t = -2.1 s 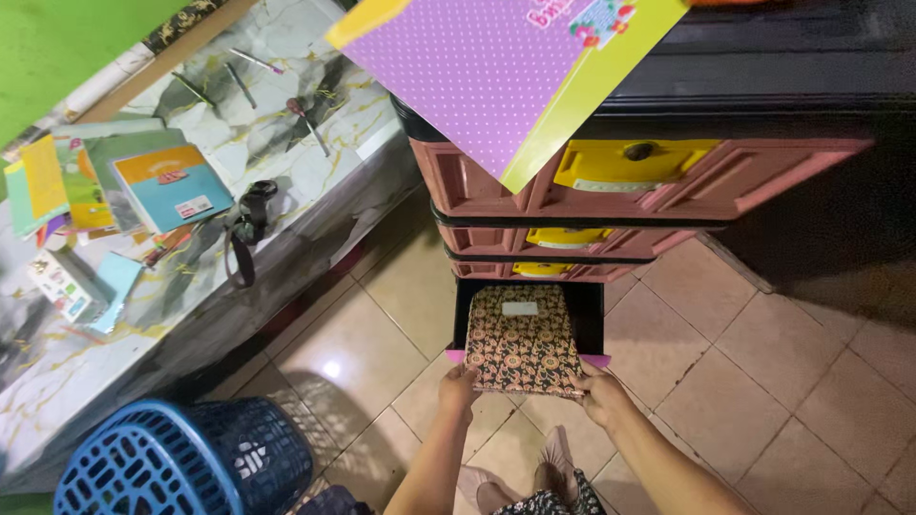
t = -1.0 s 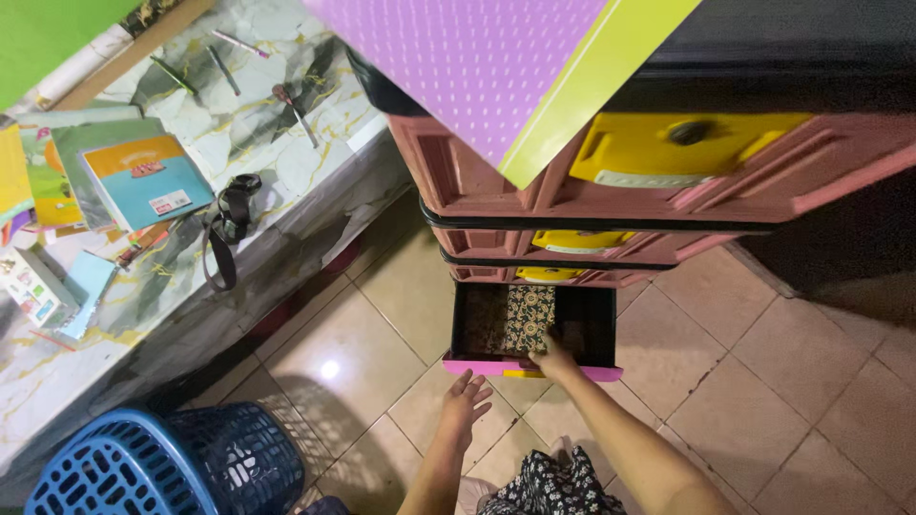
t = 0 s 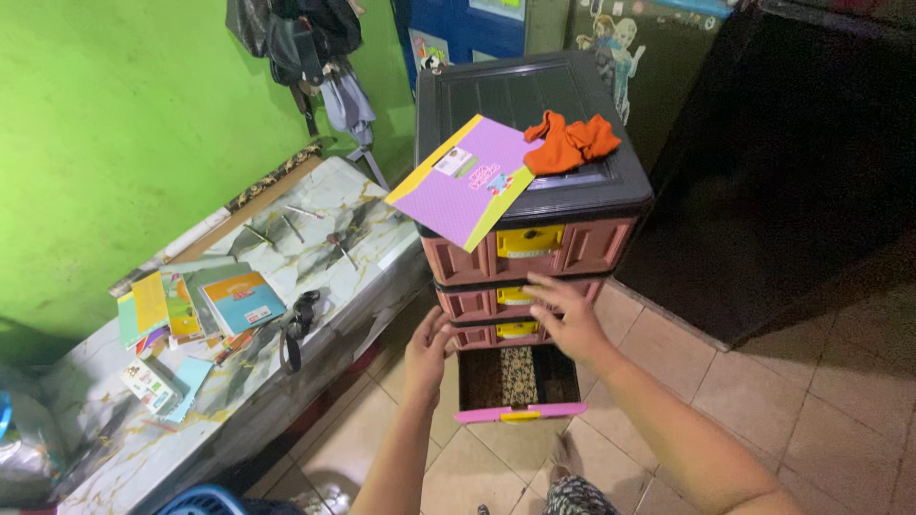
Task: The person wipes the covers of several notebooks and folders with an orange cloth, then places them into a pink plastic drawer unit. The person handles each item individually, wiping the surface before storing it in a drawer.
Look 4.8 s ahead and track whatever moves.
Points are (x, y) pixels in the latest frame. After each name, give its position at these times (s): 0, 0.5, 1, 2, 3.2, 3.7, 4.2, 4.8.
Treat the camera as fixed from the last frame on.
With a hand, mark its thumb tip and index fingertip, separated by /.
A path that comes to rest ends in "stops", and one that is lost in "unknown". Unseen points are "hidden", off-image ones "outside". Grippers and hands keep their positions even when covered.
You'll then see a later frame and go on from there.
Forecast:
purple and yellow drawing book: (467, 180) (454, 211) (473, 208) (478, 203) (437, 150) (461, 206) (466, 209) (462, 195)
orange cloth: (570, 143) (564, 146) (467, 157) (464, 188) (582, 93) (434, 189) (433, 166) (443, 230)
left hand: (446, 326)/(437, 308) (441, 227)/(394, 217) (444, 221)/(395, 204) (439, 215)/(423, 188) (388, 163)/(401, 173) (426, 222)/(421, 207) (432, 224)/(425, 214) (425, 228)/(420, 214)
right hand: (534, 313)/(525, 288) (546, 165)/(549, 125) (461, 182)/(452, 150) (477, 210)/(466, 198) (572, 100)/(580, 87) (446, 221)/(432, 189) (444, 193)/(431, 169) (458, 239)/(439, 211)

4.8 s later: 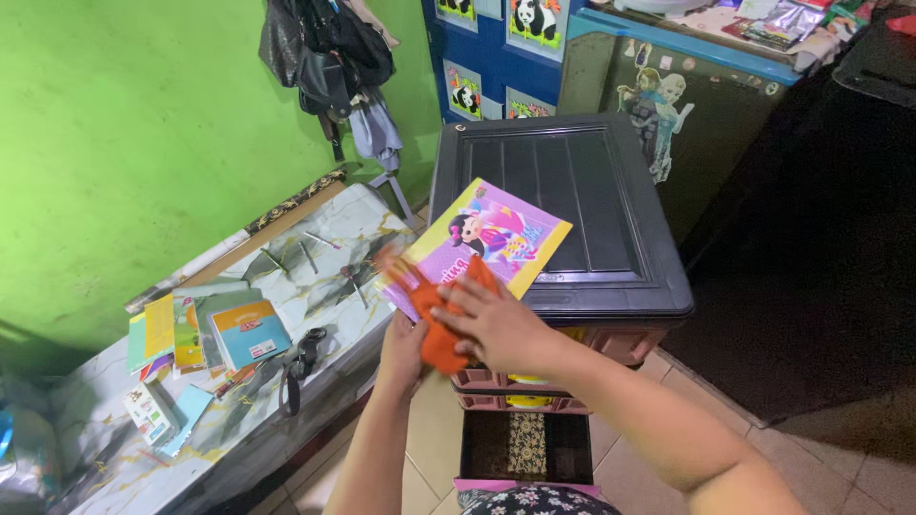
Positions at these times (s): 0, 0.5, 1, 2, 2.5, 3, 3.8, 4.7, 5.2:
purple and yellow drawing book: (479, 257) (454, 268) (433, 300) (412, 463) (494, 480) (503, 430) (492, 432) stops
orange cloth: (451, 315) (583, 210) (595, 217) (586, 216) (586, 216) (586, 216) (586, 216) (586, 216) hidden
left hand: (431, 312)/(428, 291) (418, 322)/(414, 302) (421, 381)/(407, 353) outside/(387, 498) (458, 510)/(456, 500) (471, 464)/(466, 453) (466, 480)/(466, 465) (345, 513)/(348, 490) (255, 496)/(263, 475)
right hand: (465, 334)/(446, 299) (570, 229)/(576, 202) (570, 243)/(576, 215) (473, 510)/(468, 466) (535, 513)/(531, 487) (531, 451)/(531, 425) (507, 456)/(506, 442) (392, 477)/(388, 463) (312, 459)/(310, 447)

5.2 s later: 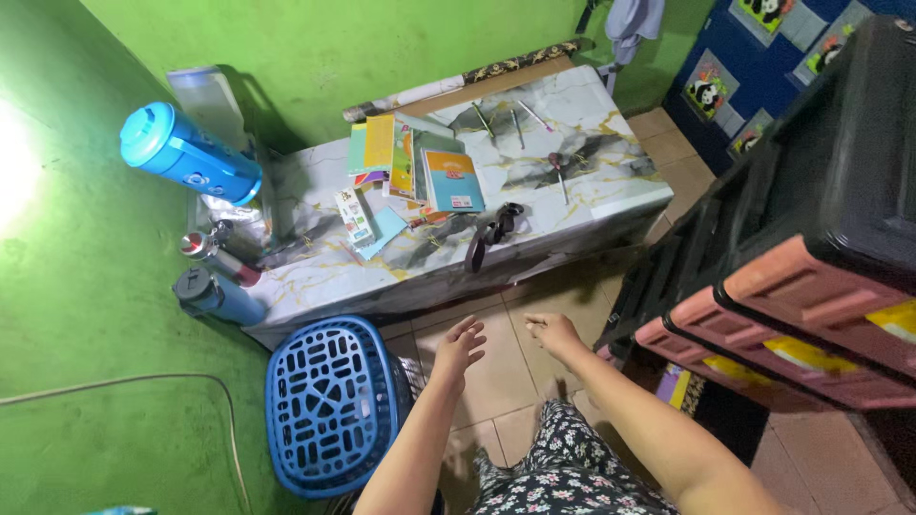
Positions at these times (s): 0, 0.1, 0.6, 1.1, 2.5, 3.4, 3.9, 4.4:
orange and blue cake notebook: (452, 180) (452, 180) (452, 180) (452, 180) (467, 184) (469, 188) (466, 190) (456, 187)
stack of thin books and folders: (418, 157) (418, 157) (418, 157) (418, 157) (446, 153) (454, 147) (455, 144) (448, 141)
left hand: (471, 331)/(474, 317) (470, 318)/(472, 305) (456, 232)/(456, 225) (428, 183)/(426, 180) (454, 184)/(449, 190) (459, 187)/(460, 189) (452, 186)/(453, 188) (441, 182)/(439, 185)
right hand: (526, 326)/(522, 315) (523, 310)/(519, 299) (513, 215)/(511, 212) (488, 182)/(488, 182) (455, 190)/(469, 179) (481, 182)/(487, 169) (485, 172)/(497, 180) (476, 183)/(476, 193)

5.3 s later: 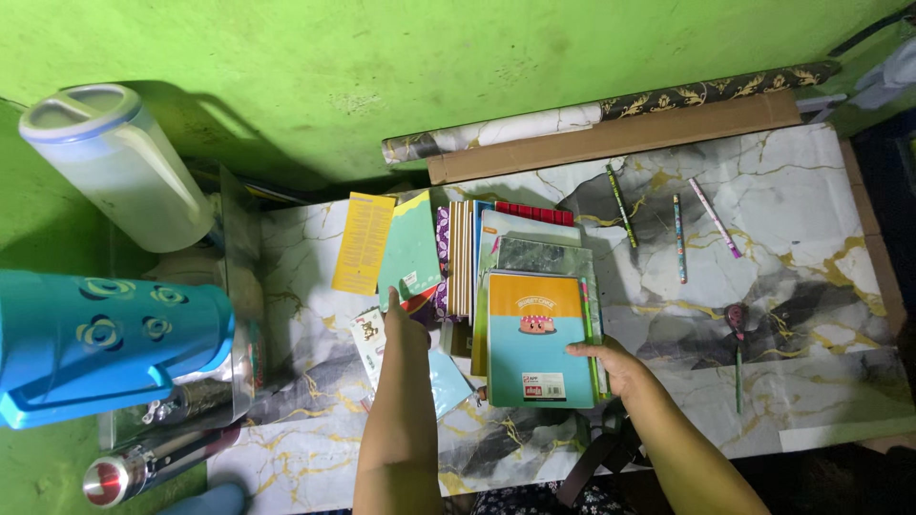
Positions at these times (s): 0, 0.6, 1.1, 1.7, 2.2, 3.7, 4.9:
orange and blue cake notebook: (540, 340) (561, 341) (654, 364) outside hidden hidden hidden
stack of thin books and folders: (538, 266) (573, 275) (739, 286) hidden hidden hidden hidden
green booklet with red and purple sheets: (411, 255) (409, 295) (450, 339) outside hidden hidden hidden
left hand: (391, 285)/(403, 293) (412, 318)/(419, 314) (443, 367)/(436, 349) outside/(641, 470) outside outside unknown
right hand: (568, 348)/(557, 343) (597, 352)/(588, 343) (710, 395)/(690, 357) outside unknown

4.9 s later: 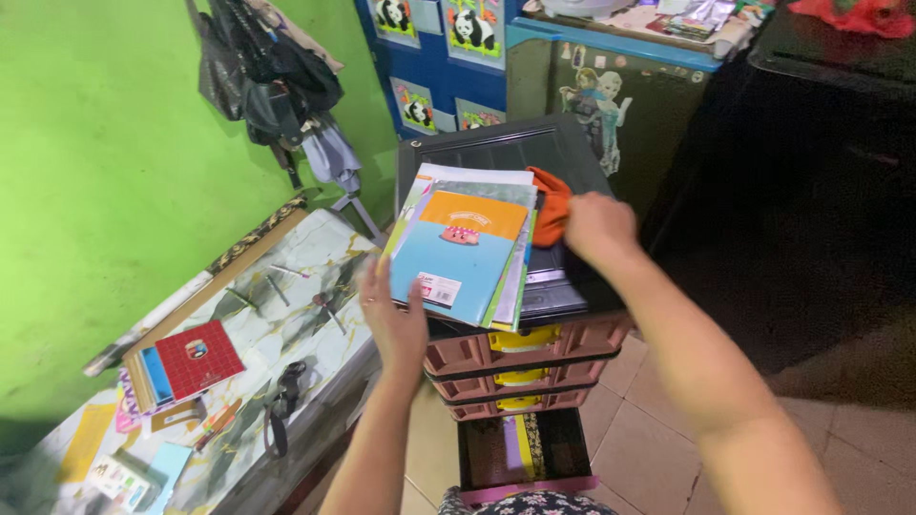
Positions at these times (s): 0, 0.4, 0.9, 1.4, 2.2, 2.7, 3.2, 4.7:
orange cloth: (551, 207) (477, 202) (447, 225) (516, 192) (535, 179) (460, 247) (479, 217) (515, 216)
orange and blue cake notebook: (455, 253) (455, 253) (455, 253) (455, 253) (415, 183) (458, 272) stops
left hand: (416, 285)/(386, 260) (430, 293)/(378, 268) (422, 300)/(369, 271) (467, 319)/(448, 281) (322, 250)/(338, 237) (390, 302)/(384, 277) (393, 303)/(391, 279) (398, 310)/(395, 285)
right hand: (576, 215)/(580, 210) (483, 239)/(480, 197) (444, 266)/(431, 237) (525, 211)/(519, 198) (553, 196)/(550, 184) (480, 259)/(469, 238) (467, 238)/(457, 210) (506, 249)/(498, 219)

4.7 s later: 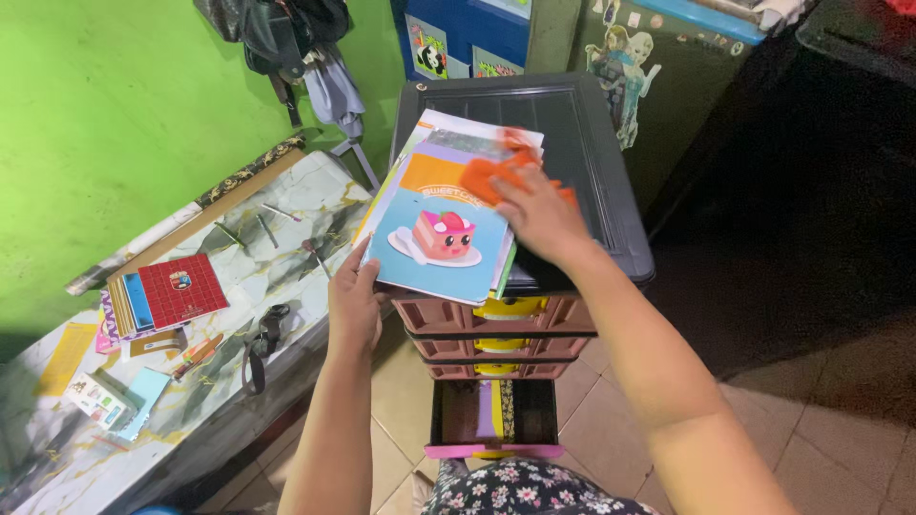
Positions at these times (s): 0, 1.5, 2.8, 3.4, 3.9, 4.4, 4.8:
orange cloth: (508, 177) (531, 202) (531, 202) (531, 202) (530, 191) (457, 196) (472, 157)
orange and blue cake notebook: (441, 229) (323, 409) (456, 404) (478, 416) stops
left hand: (374, 263)/(375, 238) (282, 503)/(291, 441) (419, 449)/(420, 443) (402, 390)/(398, 373) (418, 274)/(355, 245) (445, 269)/(370, 237) (448, 274)/(364, 246)
right hand: (495, 212)/(491, 180) (385, 441)/(383, 394) (463, 410)/(469, 389) (463, 404)/(457, 389) (548, 238)/(550, 216) (477, 236)/(463, 205) (441, 194)/(443, 159)

